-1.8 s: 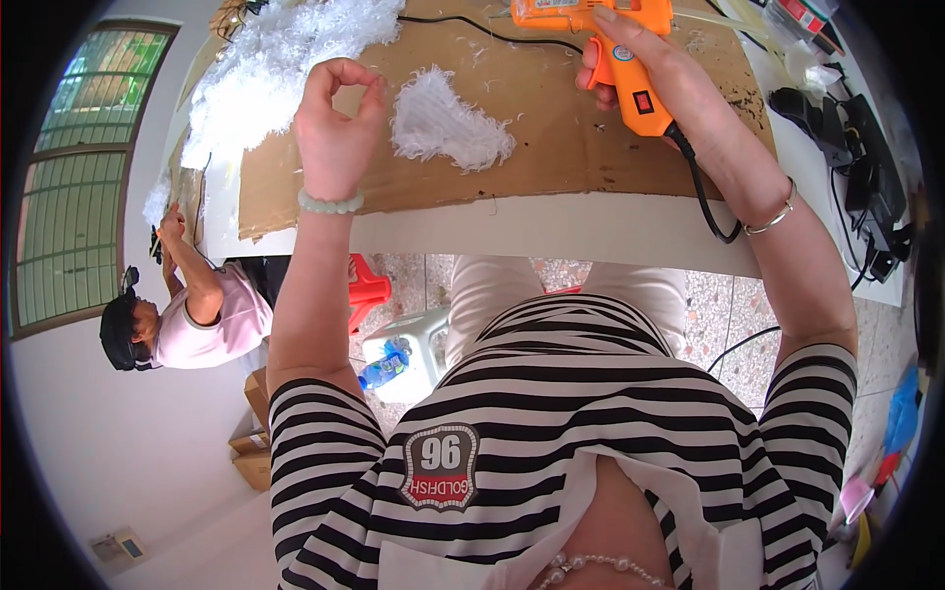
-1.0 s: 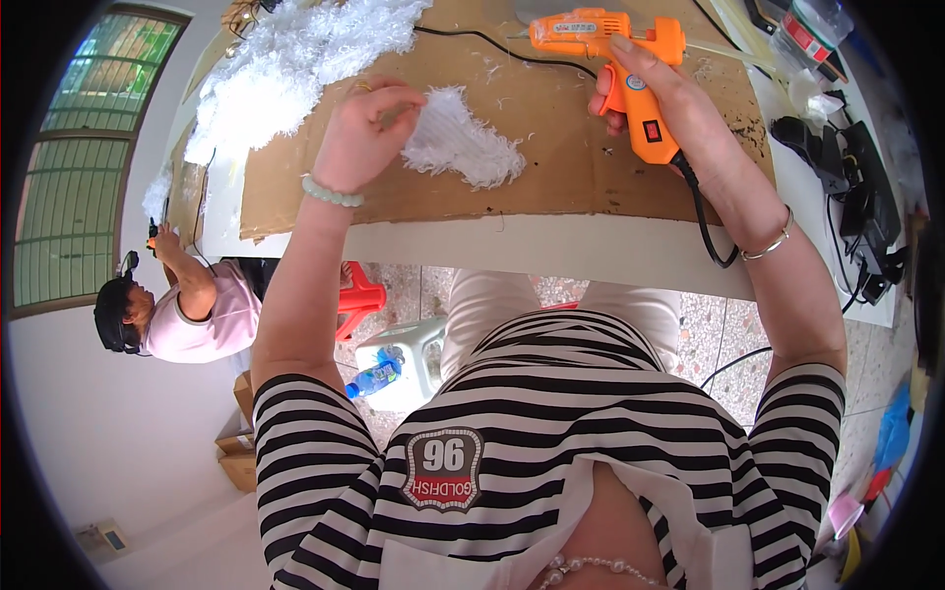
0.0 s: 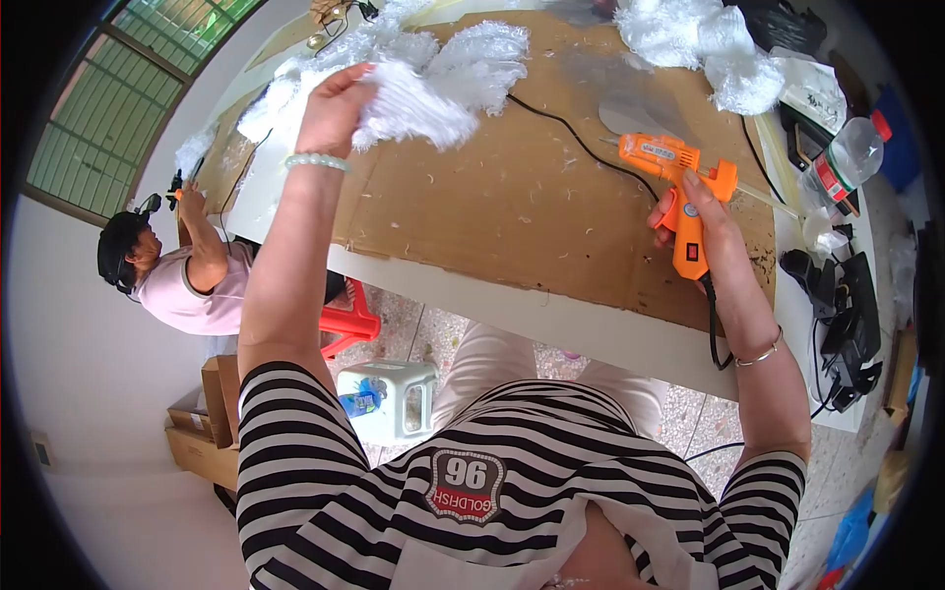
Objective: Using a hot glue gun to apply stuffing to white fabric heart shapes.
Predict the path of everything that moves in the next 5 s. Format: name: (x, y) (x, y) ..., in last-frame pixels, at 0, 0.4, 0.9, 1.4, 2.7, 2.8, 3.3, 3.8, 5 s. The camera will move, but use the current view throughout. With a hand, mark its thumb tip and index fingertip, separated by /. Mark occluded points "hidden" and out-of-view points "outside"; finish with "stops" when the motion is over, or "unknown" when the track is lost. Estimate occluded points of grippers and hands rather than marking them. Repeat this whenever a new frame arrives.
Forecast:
orange hot glue gun: (684, 184) (691, 187) (696, 188) (692, 184) (728, 185) (720, 185) (713, 173) (714, 183) (710, 172)
fluffy white fabric heart piece: (411, 108) (246, 88) hidden hidden hidden hidden hidden hidden hidden
ribbed white fabric heart piece: (475, 86) (475, 86) (475, 86) (474, 89) (546, 224) stops
left hand: (367, 86)/(369, 68) (230, 97)/(230, 97) (263, 93)/(256, 90) (435, 81)/(449, 67) (476, 244)/(512, 231) (473, 243)/(500, 214) (501, 202)/(509, 189) (483, 139)/(487, 126) (491, 83)/(488, 62)
right hand: (690, 168)/(668, 201) (707, 175)/(680, 209) (715, 179)/(688, 213) (699, 166)/(673, 199) (728, 144)/(695, 164) (725, 142)/(694, 162) (722, 143)/(692, 164) (716, 143)/(688, 162) (726, 157)/(696, 178)

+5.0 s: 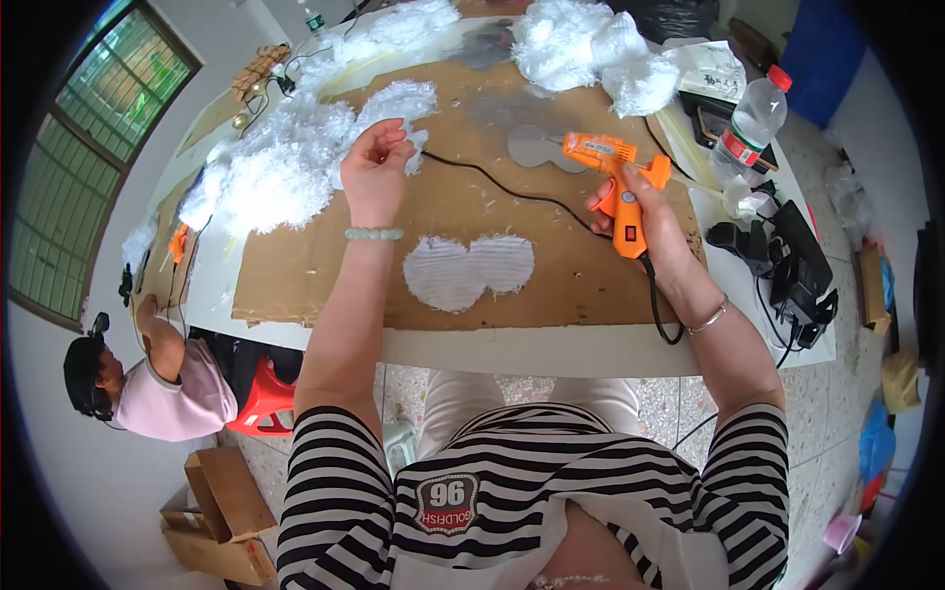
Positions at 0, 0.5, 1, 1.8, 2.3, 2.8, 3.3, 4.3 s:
orange hot glue gun: (620, 178) (635, 170) (654, 163) (659, 157) (659, 155) (655, 161) (656, 150) (649, 150)
left hand: (407, 144)/(402, 124) (384, 146)/(400, 143) (419, 174)/(431, 139) (441, 167)/(435, 145) (505, 120)/(499, 104) (545, 160)/(537, 136) (554, 162)/(546, 116) (544, 147)/(526, 121)
right hand: (632, 161)/(609, 188) (645, 160)/(617, 186) (657, 157)/(637, 167) (655, 153)/(639, 158) (654, 146)/(637, 148) (649, 152)/(632, 151) (657, 150)/(641, 149) (649, 147)/(634, 147)

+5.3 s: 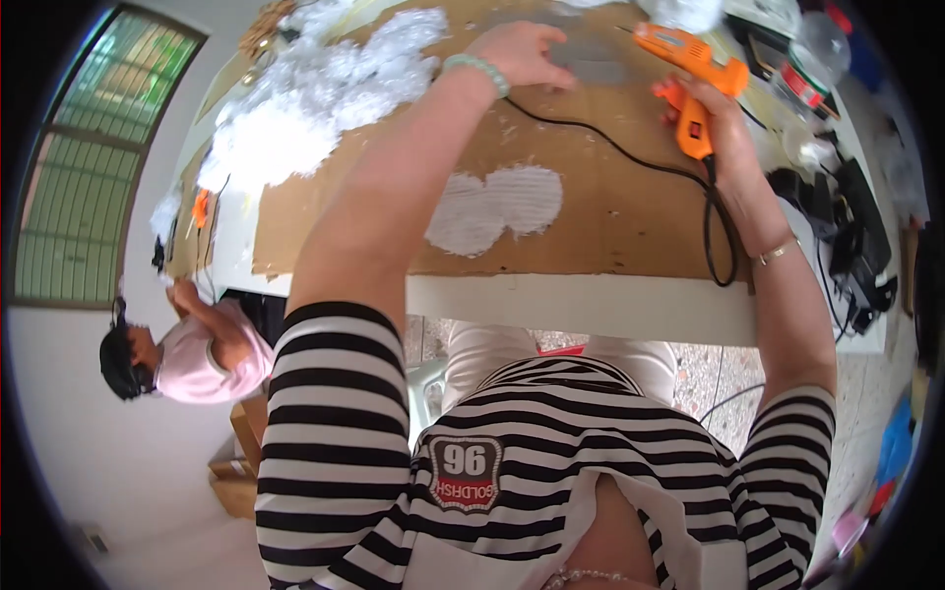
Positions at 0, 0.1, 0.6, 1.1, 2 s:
orange hot glue gun: (692, 81) (703, 83) (694, 73) (702, 75) (691, 128)
left hand: (567, 84)/(556, 43) (578, 80)/(565, 42) (535, 20)/(539, 24) outside (433, 235)/(454, 208)

